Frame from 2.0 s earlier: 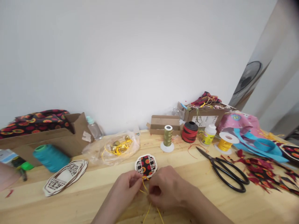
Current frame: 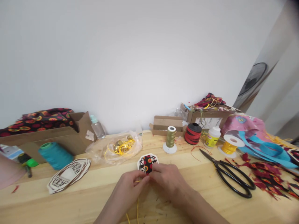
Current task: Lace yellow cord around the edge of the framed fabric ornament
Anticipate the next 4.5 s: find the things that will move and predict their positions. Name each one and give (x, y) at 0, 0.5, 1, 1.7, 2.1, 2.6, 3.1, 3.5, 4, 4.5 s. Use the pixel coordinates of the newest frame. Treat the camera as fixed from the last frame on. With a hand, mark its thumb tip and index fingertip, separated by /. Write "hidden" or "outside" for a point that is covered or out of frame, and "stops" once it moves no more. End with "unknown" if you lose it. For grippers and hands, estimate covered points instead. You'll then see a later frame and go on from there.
length of yellow cord: (139, 182) (149, 178) (150, 178) (150, 181) (150, 178) (149, 175) (150, 174) stops
left hand: (149, 175)/(151, 180) (150, 174)/(150, 186) (151, 172)/(147, 184) (150, 173)/(145, 188) (149, 178)/(151, 182) (150, 175)/(154, 181) (151, 173)/(154, 176) (150, 172)/(154, 176) (151, 171)/(155, 183) (151, 172)/(155, 182)
right hand: (152, 179)/(152, 180) (153, 174)/(152, 178) (137, 213)/(141, 204) (144, 203)/(139, 207) (145, 197)/(143, 205) (150, 166)/(156, 182) (151, 167)/(157, 177) (151, 168)/(156, 180) (152, 165)/(160, 179) (152, 165)/(160, 179)

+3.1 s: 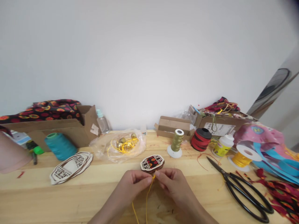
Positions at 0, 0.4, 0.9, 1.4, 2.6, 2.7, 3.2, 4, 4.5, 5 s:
left hand: (155, 178)/(158, 181) (154, 176)/(157, 181) (155, 176)/(158, 189) (155, 177)/(158, 188) (155, 175)/(158, 187) (156, 175)/(159, 185) (153, 178)/(157, 177) (154, 171)/(154, 179) (152, 171)/(153, 177) (153, 174)/(154, 180)
right hand: (155, 171)/(161, 183) (155, 172)/(160, 186) (157, 169)/(164, 185) (157, 169)/(164, 186) (156, 170)/(163, 185) (156, 169)/(161, 183) (149, 180)/(151, 183) (150, 182)/(154, 193) (146, 195)/(150, 202) (149, 196)/(147, 199)

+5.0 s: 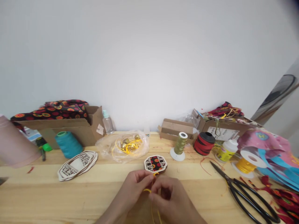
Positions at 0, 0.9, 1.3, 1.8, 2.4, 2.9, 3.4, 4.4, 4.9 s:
length of yellow cord: (154, 178) (154, 181) (156, 176) (154, 178) (155, 176) (157, 176) (157, 177) (156, 176) (160, 183)
left hand: (158, 175)/(158, 181) (156, 173)/(159, 180) (156, 173)/(159, 175) (157, 174)/(155, 188) (157, 171)/(154, 185) (159, 173)/(160, 184) (160, 173)/(159, 184) (160, 172)/(159, 187) (159, 175)/(160, 183)
right hand: (153, 196)/(151, 199) (156, 182)/(155, 185) (158, 176)/(156, 181) (159, 176)/(154, 177) (160, 176)/(156, 174) (159, 177)/(157, 179) (162, 178)/(160, 183) (159, 175)/(159, 185) unknown

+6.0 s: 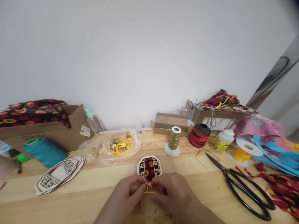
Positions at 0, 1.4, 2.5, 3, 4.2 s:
wood-framed fabric ornament: (149, 169) (146, 169) (147, 169) (146, 172) (149, 175)
length of yellow cord: (149, 185) (149, 187) (148, 182) (147, 184) (156, 188)
left hand: (149, 183)/(150, 187) (148, 185)/(148, 190) (148, 179)/(149, 184) (147, 180)/(147, 188) (157, 190)/(161, 197)
right hand: (156, 194)/(152, 193) (149, 185)/(147, 187) (157, 179)/(157, 184) (160, 174)/(160, 181) (156, 168)/(157, 174)

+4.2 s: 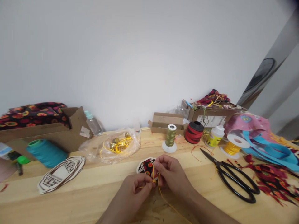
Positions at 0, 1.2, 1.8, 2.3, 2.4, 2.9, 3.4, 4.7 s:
wood-framed fabric ornament: (148, 169) (147, 169) (147, 164) (147, 163) (147, 163) (148, 161) (150, 159) (149, 157)
length of yellow cord: (154, 180) (155, 177) (154, 174) (151, 173) (151, 173) (153, 175) (153, 171) (155, 168)
left hand: (155, 182)/(159, 189) (155, 179)/(161, 189) (155, 179)/(158, 188) (152, 173)/(156, 185) (151, 173)/(157, 181) (152, 175)/(157, 178) (154, 172)/(154, 171) (156, 167)/(158, 174)
right hand: (154, 162)/(155, 167) (155, 159)/(156, 166) (157, 157)/(158, 165) (153, 164)/(156, 181) (153, 163)/(156, 183) (151, 168)/(153, 173) (153, 164)/(153, 170) (154, 162)/(154, 169)

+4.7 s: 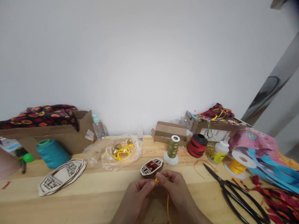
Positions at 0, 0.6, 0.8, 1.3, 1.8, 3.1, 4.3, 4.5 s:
wood-framed fabric ornament: (151, 167) (151, 169) (151, 169) (150, 170) (154, 174) (155, 174) (153, 172) (153, 172)
length of yellow cord: (156, 180) (155, 182) (156, 182) (154, 179) (160, 182) (161, 183) (153, 186) (154, 186)
left hand: (158, 179)/(160, 187) (156, 183)/(158, 185) (157, 183)/(160, 183) (156, 179)/(159, 180) (160, 185)/(161, 192) (160, 184)/(164, 188) (158, 179)/(147, 198) (157, 180)/(150, 200)
right hand: (156, 174)/(156, 181) (154, 177)/(156, 181) (155, 177)/(156, 181) (157, 174)/(157, 182) (162, 168)/(161, 175) (165, 165)/(167, 180) (157, 186)/(152, 184) (158, 187)/(153, 187)

